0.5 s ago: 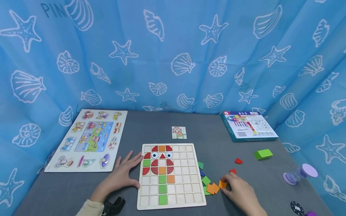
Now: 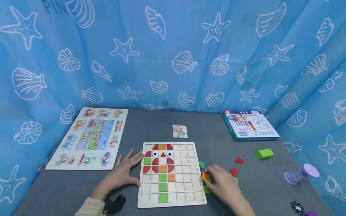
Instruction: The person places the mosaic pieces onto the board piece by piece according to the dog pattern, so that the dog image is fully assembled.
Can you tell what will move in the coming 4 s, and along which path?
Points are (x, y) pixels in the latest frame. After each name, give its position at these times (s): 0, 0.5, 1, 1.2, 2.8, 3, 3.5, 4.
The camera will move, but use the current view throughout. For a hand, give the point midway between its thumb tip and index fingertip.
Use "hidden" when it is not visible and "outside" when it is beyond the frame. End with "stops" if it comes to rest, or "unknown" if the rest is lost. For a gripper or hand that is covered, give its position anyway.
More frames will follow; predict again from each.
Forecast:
orange square tile: (205, 176) (174, 186) stops
orange square tile: (211, 188) (211, 188) (211, 188) (211, 188) (188, 178) (182, 177) stops
right hand: (207, 179) (177, 187) (173, 189) (176, 188) (190, 179) (185, 178) (182, 179) (207, 179)

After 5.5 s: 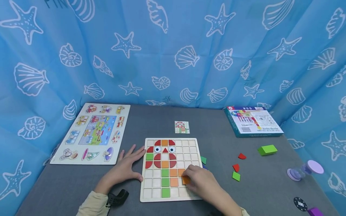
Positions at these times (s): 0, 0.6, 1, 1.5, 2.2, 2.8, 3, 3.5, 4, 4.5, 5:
dark green quarter-circle tile: (204, 160) (204, 160) (204, 160) (204, 160) (204, 160) (204, 158) (205, 160) (206, 158) (206, 157) (191, 171) (189, 172)
right hand: (187, 182) (183, 183) (199, 174) (216, 173) (211, 173) (207, 160) (208, 160) (207, 160) (206, 160) (191, 173) (199, 170)

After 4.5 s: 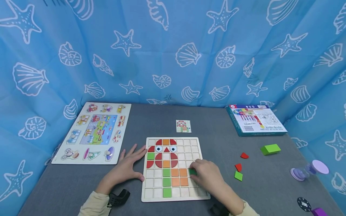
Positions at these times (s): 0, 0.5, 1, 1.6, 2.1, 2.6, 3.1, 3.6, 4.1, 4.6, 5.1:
light green square tile: (210, 174) (210, 174) (211, 174) (208, 176) (193, 181) stops
light green square tile: (211, 185) (211, 185) (211, 185) (211, 185) hidden hidden hidden (212, 185) (198, 190) (194, 191) (194, 191)
right hand: (193, 173) (200, 170) (214, 177) (210, 178) (195, 183) (194, 184) (200, 185) (213, 190) (202, 192) (196, 194) (220, 172)

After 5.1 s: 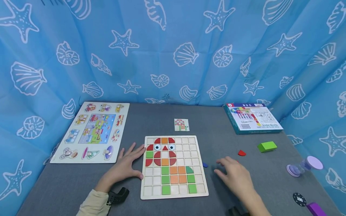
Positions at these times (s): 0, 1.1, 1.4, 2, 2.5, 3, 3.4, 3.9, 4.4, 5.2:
red quarter-circle tile: (242, 153) (232, 153) (213, 150) (179, 146) stops
light green square tile: (236, 172) (236, 172) (236, 172) (236, 172) (236, 172) (236, 172) (235, 172) (228, 170) (212, 164) (180, 154)
right hand: (218, 170) (232, 154) (215, 150) (181, 147) (191, 146) (232, 163) (240, 175) (230, 172) (212, 164) (180, 155)

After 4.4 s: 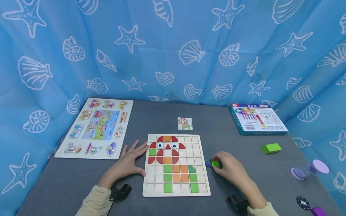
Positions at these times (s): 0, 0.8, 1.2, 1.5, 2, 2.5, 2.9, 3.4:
light green square tile: (216, 164) (183, 153) stops
red quarter-circle tile: (239, 165) (239, 165) (239, 165) (239, 165) (239, 164) (238, 164) (221, 160) (186, 160)
right hand: (215, 165) (183, 154) (184, 153) (218, 155) (241, 167) (243, 168) (225, 164) (191, 162)

